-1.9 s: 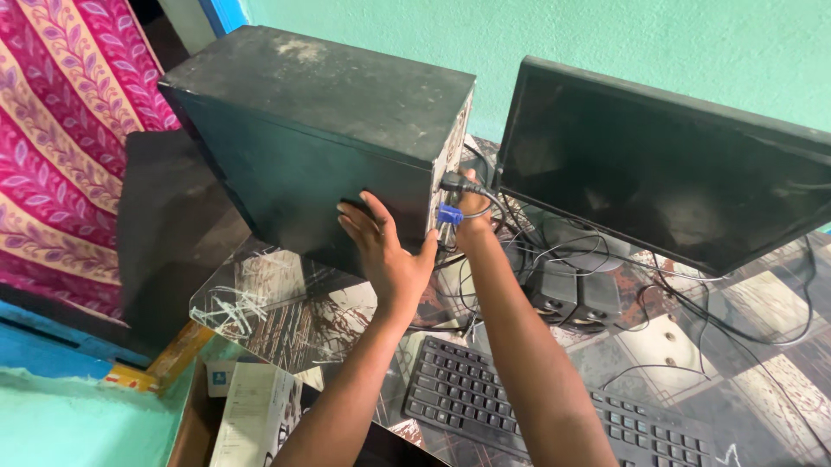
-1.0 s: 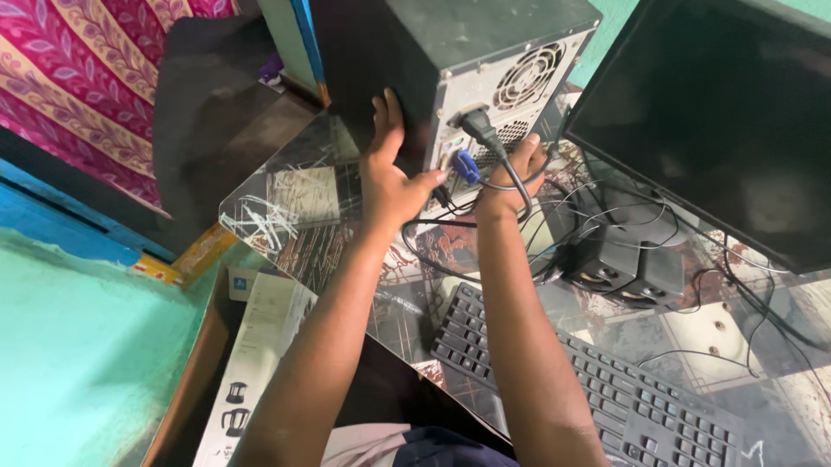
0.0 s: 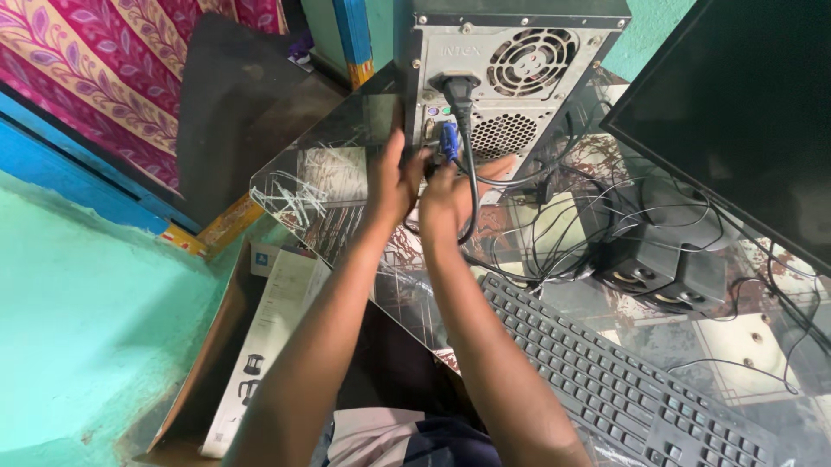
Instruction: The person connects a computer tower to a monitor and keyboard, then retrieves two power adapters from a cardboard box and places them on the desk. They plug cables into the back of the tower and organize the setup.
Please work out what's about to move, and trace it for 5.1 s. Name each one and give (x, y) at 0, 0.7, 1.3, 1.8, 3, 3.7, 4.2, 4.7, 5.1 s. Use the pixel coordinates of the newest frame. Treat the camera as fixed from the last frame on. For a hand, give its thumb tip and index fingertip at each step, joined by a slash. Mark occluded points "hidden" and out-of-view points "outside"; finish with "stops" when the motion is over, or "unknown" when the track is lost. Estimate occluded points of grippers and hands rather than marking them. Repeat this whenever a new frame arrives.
black computer tower: (493, 91) (476, 91) stops
thin black cable with plug: (545, 253) (545, 253) (531, 269) (555, 240) (621, 269) (622, 273) (632, 272) (629, 266) (626, 279)
left hand: (419, 152)/(405, 109) (406, 239)/(405, 235) (522, 288)/(519, 282) (539, 246)/(536, 227) (604, 279)/(604, 267) (608, 292)/(610, 244) (599, 286)/(623, 252) (596, 285)/(619, 251) (594, 282)/(603, 238)
right hand: (452, 150)/(512, 156) (512, 290)/(512, 282) (545, 291)/(531, 272) (569, 241)/(569, 235) (609, 286)/(626, 276) (616, 284)/(620, 276) (610, 290)/(624, 270) (609, 286)/(624, 271) (603, 290)/(621, 281)

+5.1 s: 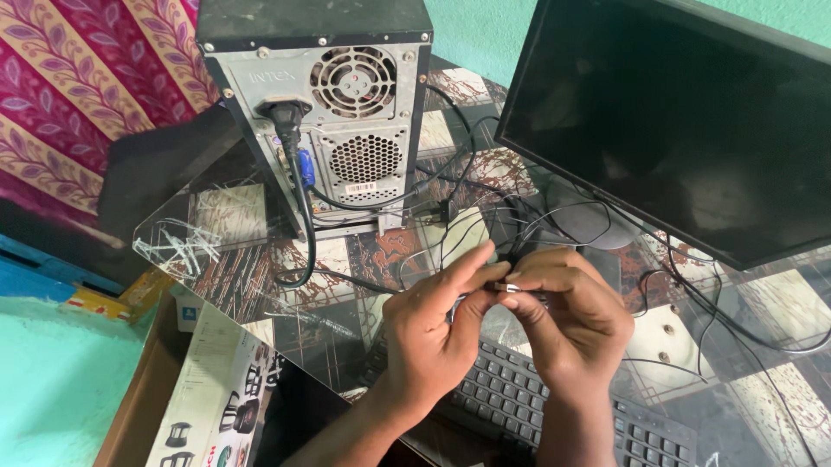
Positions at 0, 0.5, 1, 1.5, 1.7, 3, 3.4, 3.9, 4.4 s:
thin black cable with plug: (508, 282) (499, 269) (458, 279) (450, 294) (406, 306) (480, 262) (491, 196) (553, 235) (515, 268)
left hand: (493, 287)/(488, 244) (501, 297)/(504, 266) (462, 290)/(451, 278) (407, 339)/(391, 325) (324, 365)/(314, 349) (439, 322)/(417, 314) (406, 268)/(388, 214) (512, 259)/(504, 194) (505, 254)/(467, 186)
right hand: (501, 293)/(517, 282) (495, 272)/(507, 262) (464, 283)/(472, 281) (480, 253)/(489, 257) (516, 228)/(522, 228) (541, 228)/(544, 223) (540, 233)/(545, 224) (521, 257)/(519, 253) (509, 278)/(507, 255)

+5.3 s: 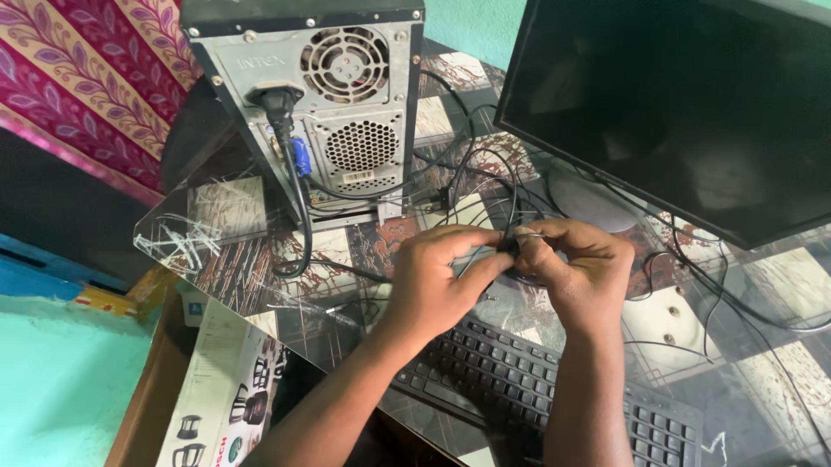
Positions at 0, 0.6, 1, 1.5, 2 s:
thin black cable with plug: (510, 243) (489, 237) (497, 235) (496, 243) (508, 255)
left hand: (501, 259)/(494, 241) (479, 222)/(493, 225) (476, 220)/(497, 222) (477, 231)/(494, 233) (406, 222)/(415, 240)
right hand: (528, 236)/(525, 224) (500, 262)/(502, 249) (510, 257)/(511, 251) (512, 254)/(512, 243) (621, 227)/(614, 227)

